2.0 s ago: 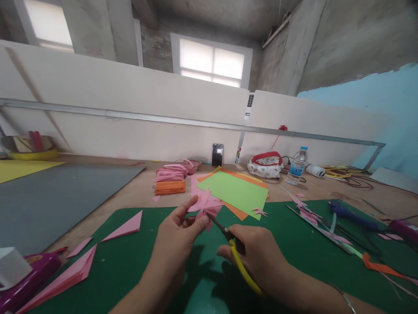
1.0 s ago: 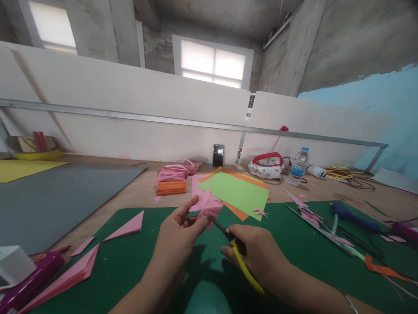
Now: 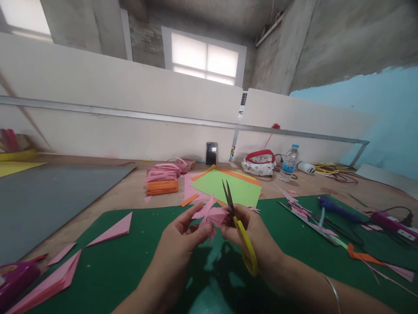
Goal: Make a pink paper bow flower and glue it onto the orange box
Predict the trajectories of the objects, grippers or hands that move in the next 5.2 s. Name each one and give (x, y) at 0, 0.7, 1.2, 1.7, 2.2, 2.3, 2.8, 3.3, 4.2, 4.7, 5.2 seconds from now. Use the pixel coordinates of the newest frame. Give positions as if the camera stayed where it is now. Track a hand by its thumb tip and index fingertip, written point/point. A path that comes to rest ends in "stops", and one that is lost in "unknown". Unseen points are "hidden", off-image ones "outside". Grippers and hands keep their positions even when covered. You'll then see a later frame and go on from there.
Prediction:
pink paper bow flower: (210, 215) (211, 216) (210, 216) (210, 218) (210, 219) (210, 219) (210, 219) (211, 216) (215, 231) (198, 217) (191, 209)
yellow-handled scissors: (236, 222) (236, 223) (237, 221) (236, 222) (237, 221) (237, 221) (237, 221) (244, 214) (237, 226) (241, 231) (229, 243)
left hand: (217, 221)/(204, 204) (218, 222)/(204, 204) (217, 220)/(202, 203) (217, 226)/(205, 206) (217, 225)/(205, 206) (217, 225)/(205, 206) (216, 224)/(204, 205) (219, 225)/(206, 203) (222, 232)/(214, 204) (204, 217)/(199, 204) (196, 212)/(190, 203)
right hand: (219, 230)/(219, 219) (217, 228)/(220, 215) (217, 229)/(220, 213) (217, 230)/(219, 215) (218, 229)/(220, 214) (217, 229)/(220, 214) (218, 228)/(220, 214) (223, 221)/(228, 207) (224, 237)/(217, 225) (223, 240)/(221, 228) (215, 258)/(225, 257)

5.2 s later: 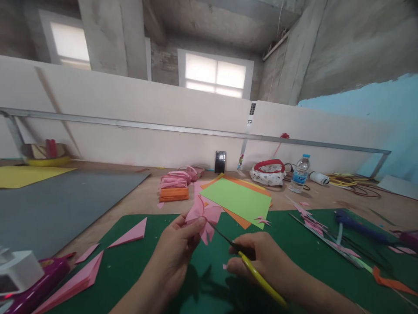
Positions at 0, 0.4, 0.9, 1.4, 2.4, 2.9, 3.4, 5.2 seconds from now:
pink paper bow flower: (204, 217) (206, 217) (207, 217) (210, 216) (213, 218) (212, 219) (207, 215) (221, 233)
yellow-handled scissors: (240, 254) (239, 253) (240, 250) (242, 249) (242, 250) (242, 249) (250, 247) (243, 235)
left hand: (208, 220)/(202, 211) (210, 222)/(205, 217) (210, 221)/(207, 217) (213, 221)/(209, 214) (221, 223)/(212, 221) (220, 223)/(211, 223) (210, 223)/(206, 210) unknown
right hand: (227, 268)/(237, 268) (223, 267)/(241, 264) (224, 267)/(246, 263) (226, 269)/(247, 261) (226, 270)/(237, 259) (227, 272)/(237, 262) (241, 264)/(241, 264) (224, 251)/(227, 231)

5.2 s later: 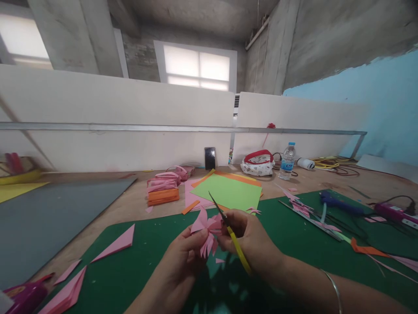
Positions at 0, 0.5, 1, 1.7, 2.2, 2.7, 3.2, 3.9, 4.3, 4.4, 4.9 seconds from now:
pink paper bow flower: (207, 230) (201, 226) (202, 227) (207, 230) (209, 231) (208, 231) (205, 230) (198, 225) (201, 229) stops
yellow-handled scissors: (229, 229) (230, 231) (236, 224) (235, 224) (234, 225) (233, 226) (232, 229) (233, 221) (232, 224) stops
right hand: (210, 248)/(214, 228) (211, 247)/(214, 227) (217, 237)/(222, 219) (219, 232)/(221, 219) (226, 238)/(220, 219) (225, 239)/(220, 219) (221, 243)/(218, 223) (218, 233)/(219, 216) stops

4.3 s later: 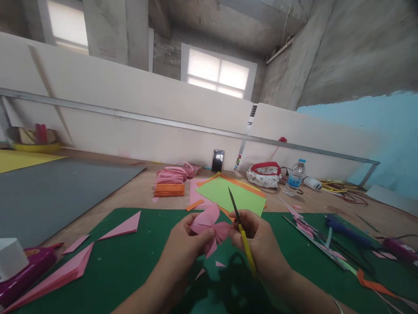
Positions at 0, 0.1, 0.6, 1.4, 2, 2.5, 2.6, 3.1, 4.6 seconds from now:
pink paper bow flower: (210, 228) (210, 228) (210, 228) (199, 215) (200, 217) (201, 219) stops
yellow-handled scissors: (241, 229) (242, 228) (240, 230) (252, 251) (246, 249) (240, 249) stops
left hand: (219, 229)/(213, 214) (219, 229)/(212, 214) (219, 232)/(213, 214) (208, 217)/(204, 207) (209, 219)/(205, 209) (210, 221)/(206, 210) (210, 222)/(206, 210) (210, 220)/(206, 209) (211, 223)/(208, 212)
right hand: (226, 233)/(227, 218) (226, 234)/(227, 218) (226, 235)/(227, 219) (250, 275)/(257, 272) (237, 263)/(237, 262) (230, 266)/(234, 264) (229, 267)/(235, 265) (226, 265)/(227, 261) (226, 263)/(233, 268)

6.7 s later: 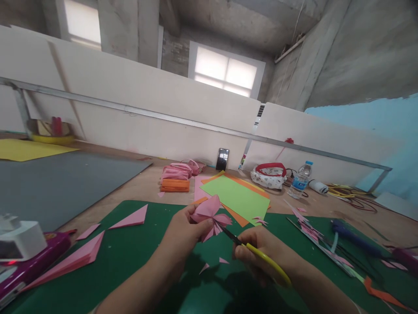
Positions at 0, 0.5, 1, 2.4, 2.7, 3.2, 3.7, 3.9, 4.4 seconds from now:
pink paper bow flower: (210, 216) (211, 216) (211, 215) (213, 218) (217, 222) (213, 220) (231, 253) (233, 258) (231, 249)
yellow-handled scissors: (244, 245) (244, 246) (244, 246) (285, 225) stops
left hand: (219, 220)/(217, 210) (220, 220)/(217, 207) (219, 220)/(214, 206) (221, 222)/(211, 204) (227, 226)/(215, 210) (222, 223)/(212, 210) (236, 258)/(227, 224) (236, 264)/(229, 225) (235, 247)/(233, 255)
right hand: (231, 258)/(240, 265) (231, 258)/(244, 267) (233, 262)/(236, 263) (214, 249)/(218, 244) (223, 237)/(221, 243) (228, 251)/(226, 260) (238, 228)/(235, 231) (237, 253)/(235, 254) (236, 246)/(233, 246)

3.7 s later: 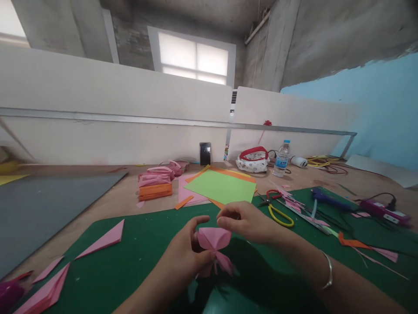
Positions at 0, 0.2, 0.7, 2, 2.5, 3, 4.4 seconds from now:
pink paper bow flower: (215, 249) (217, 253) (213, 246) (196, 216) (189, 213) (183, 209) (188, 210)
yellow-handled scissors: (270, 205) (270, 205) (270, 205) (270, 205) (269, 207) (267, 203) (219, 233)
left hand: (218, 253)/(210, 219) (219, 259)/(212, 220) (217, 242)/(216, 250) unknown
right hand: (217, 223)/(217, 225) (219, 248)/(218, 248) (217, 241)/(215, 242) (209, 230)/(207, 226) (270, 209)/(265, 202) (276, 205)/(268, 203) (207, 248)/(205, 242)

